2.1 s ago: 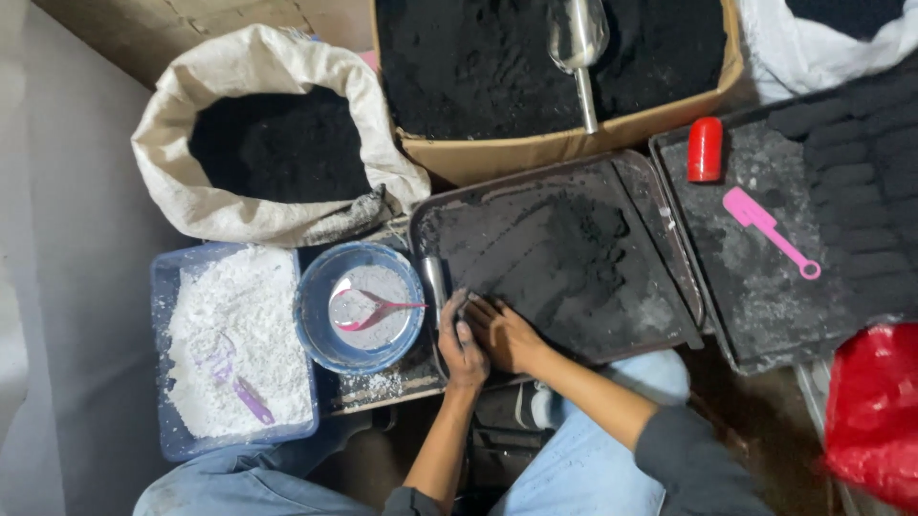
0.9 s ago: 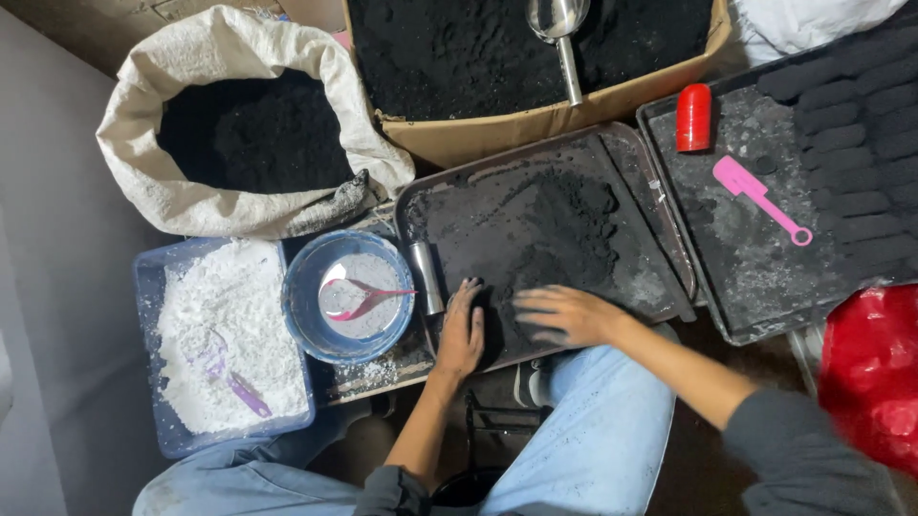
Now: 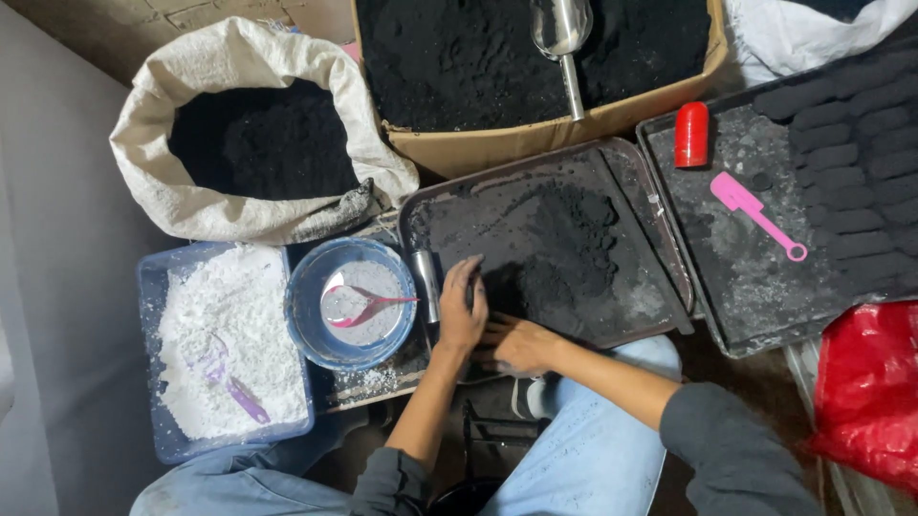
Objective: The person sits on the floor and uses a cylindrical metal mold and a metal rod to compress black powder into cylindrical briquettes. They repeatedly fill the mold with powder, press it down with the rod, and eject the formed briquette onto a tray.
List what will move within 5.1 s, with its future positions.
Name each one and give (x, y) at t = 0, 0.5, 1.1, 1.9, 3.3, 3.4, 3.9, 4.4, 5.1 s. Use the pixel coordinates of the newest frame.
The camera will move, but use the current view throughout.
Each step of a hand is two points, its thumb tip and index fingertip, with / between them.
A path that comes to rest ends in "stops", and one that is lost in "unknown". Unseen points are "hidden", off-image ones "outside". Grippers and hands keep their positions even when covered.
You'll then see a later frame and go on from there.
cylindrical metal mold: (426, 285) (426, 285) (426, 285) (458, 275) (486, 273) (484, 270) (491, 277) (503, 256) (505, 257)
left hand: (477, 282)/(479, 258) (467, 299)/(468, 281) (463, 293)/(446, 259) (471, 294)/(448, 258) (500, 275)/(487, 258) (507, 267)/(494, 258) (507, 261)/(500, 276) (522, 246)/(513, 257) (523, 248)/(512, 260)
right hand: (481, 357)/(493, 360) (515, 269)/(501, 249) (527, 231)/(525, 206) (546, 233)/(564, 198) (560, 223)/(579, 197) (561, 223)/(580, 196) (553, 224)/(559, 200) (546, 209)/(557, 210) (587, 191)/(569, 215)

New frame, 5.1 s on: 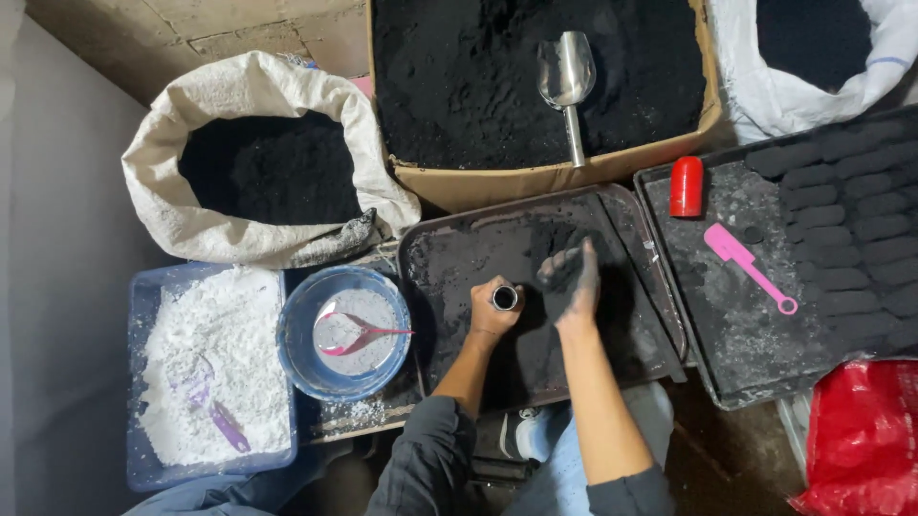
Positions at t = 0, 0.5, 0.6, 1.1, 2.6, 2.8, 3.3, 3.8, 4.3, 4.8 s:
right hand: (587, 238)/(569, 260) (504, 263)/(501, 281) (492, 263)/(490, 289) (528, 263)/(531, 259) (534, 263)/(531, 267) (545, 274)/(558, 264) (561, 289)/(569, 267) (540, 297)/(537, 290) (534, 242)/(516, 273) (509, 278)/(500, 270)

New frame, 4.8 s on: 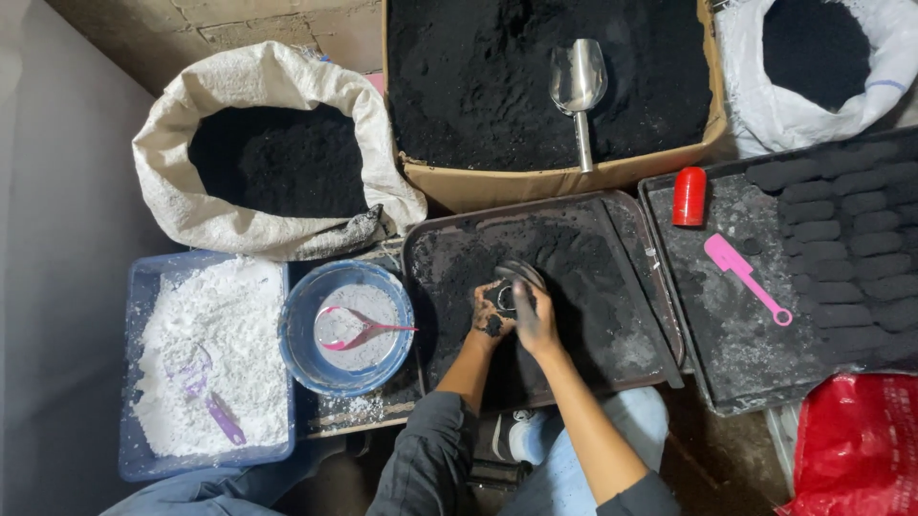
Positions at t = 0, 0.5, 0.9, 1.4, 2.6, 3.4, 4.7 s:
long dark metal rod: (638, 291) (638, 291) (638, 291) (638, 291) (638, 291) (638, 291) (723, 262)
left hand: (525, 294)/(516, 294) (522, 289)/(513, 300) (525, 296)/(518, 302) (521, 292)/(518, 300) (507, 297)/(504, 303) (523, 298)/(507, 305) (519, 290)/(507, 304)
right hand: (515, 277)/(505, 270) (525, 329)/(538, 289) (523, 314)/(511, 267) (553, 291)/(552, 298) (488, 288)/(487, 284) (501, 323)/(503, 303) (737, 276)/(686, 269)

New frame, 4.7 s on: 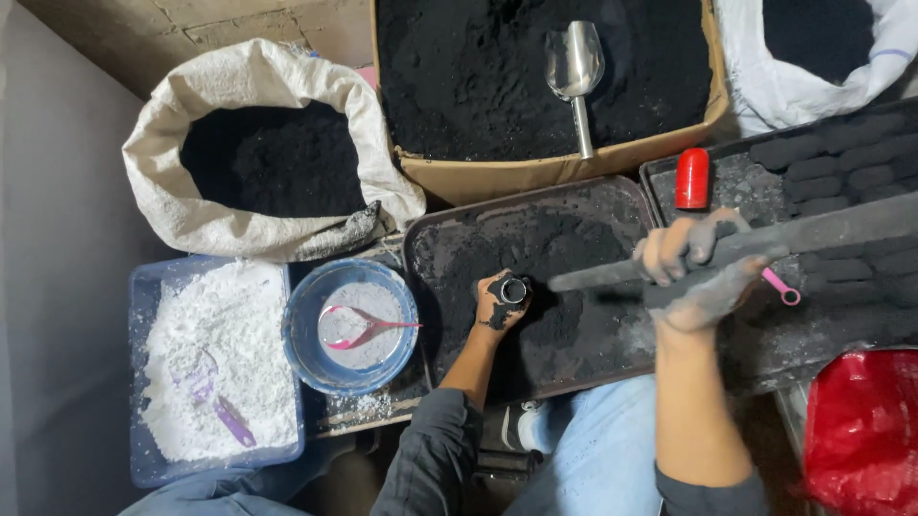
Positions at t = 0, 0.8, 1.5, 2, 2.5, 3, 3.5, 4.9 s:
long dark metal rod: (739, 247) (568, 256) (551, 260) (538, 257) (538, 257) (530, 243) (591, 270) (557, 276)
right hand: (756, 261)/(700, 254) (568, 211)/(552, 245) (482, 288)/(516, 255) (510, 256)/(509, 261) (513, 254)/(514, 263) (471, 221)/(495, 207) (563, 230)/(567, 286) (524, 248)/(536, 298)

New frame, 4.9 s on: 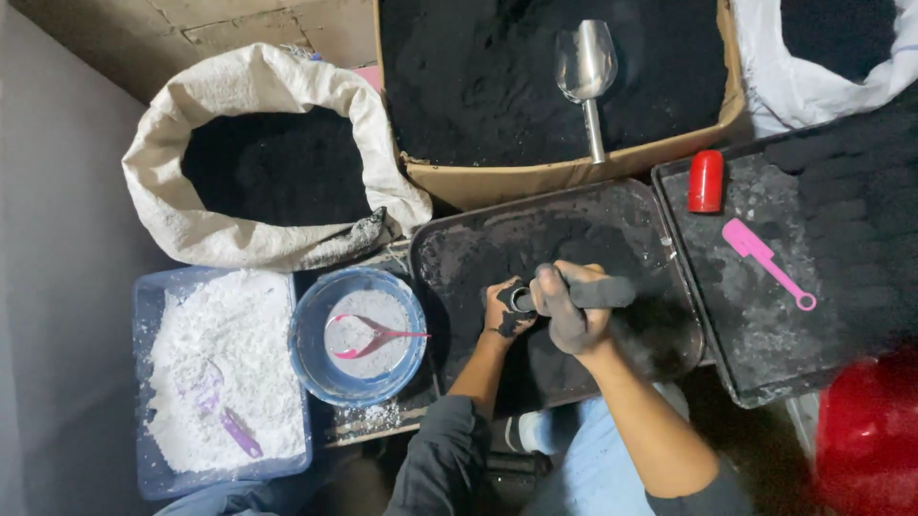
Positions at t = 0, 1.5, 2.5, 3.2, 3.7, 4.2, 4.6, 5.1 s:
long dark metal rod: (574, 295) (580, 301) (531, 290) (563, 289) (565, 298) (621, 325) (627, 327) (596, 293)
right hand: (541, 269)/(553, 320) (538, 263)/(552, 317) (502, 269)/(525, 309) (528, 266)/(545, 307) (531, 270)/(548, 315) (581, 293)/(581, 349) (594, 296)/(587, 342) (556, 267)/(578, 308)

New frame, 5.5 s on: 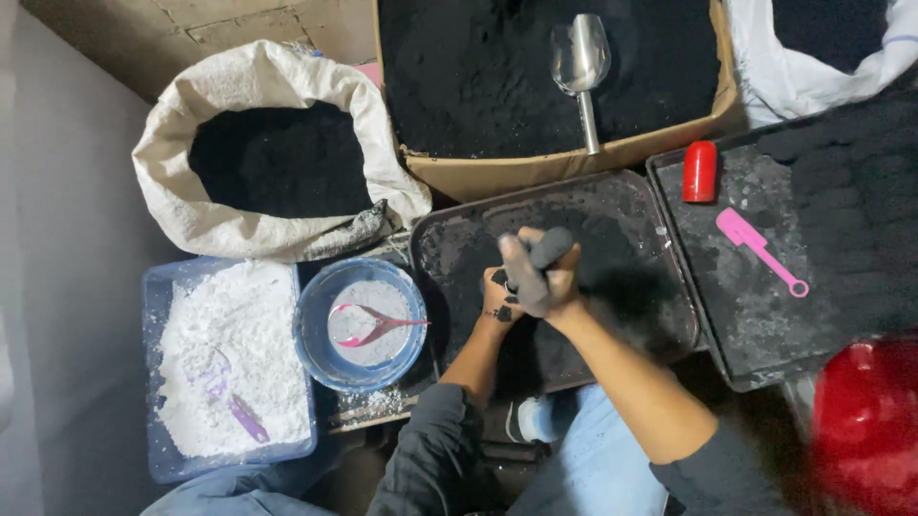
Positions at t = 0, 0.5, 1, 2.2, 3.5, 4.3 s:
long dark metal rod: (539, 257) (586, 261) (558, 290) (563, 281) (574, 279) (593, 301)
left hand: (547, 290)/(527, 292) (544, 290)/(528, 290) (547, 301)/(526, 292) (545, 292)/(525, 294) (544, 295)/(530, 287) (512, 313)/(495, 289)
right hand: (511, 239)/(535, 284) (546, 230)/(561, 287) (523, 262)/(545, 304) (528, 254)/(543, 297) (537, 257)/(552, 300) (570, 270)/(571, 299)

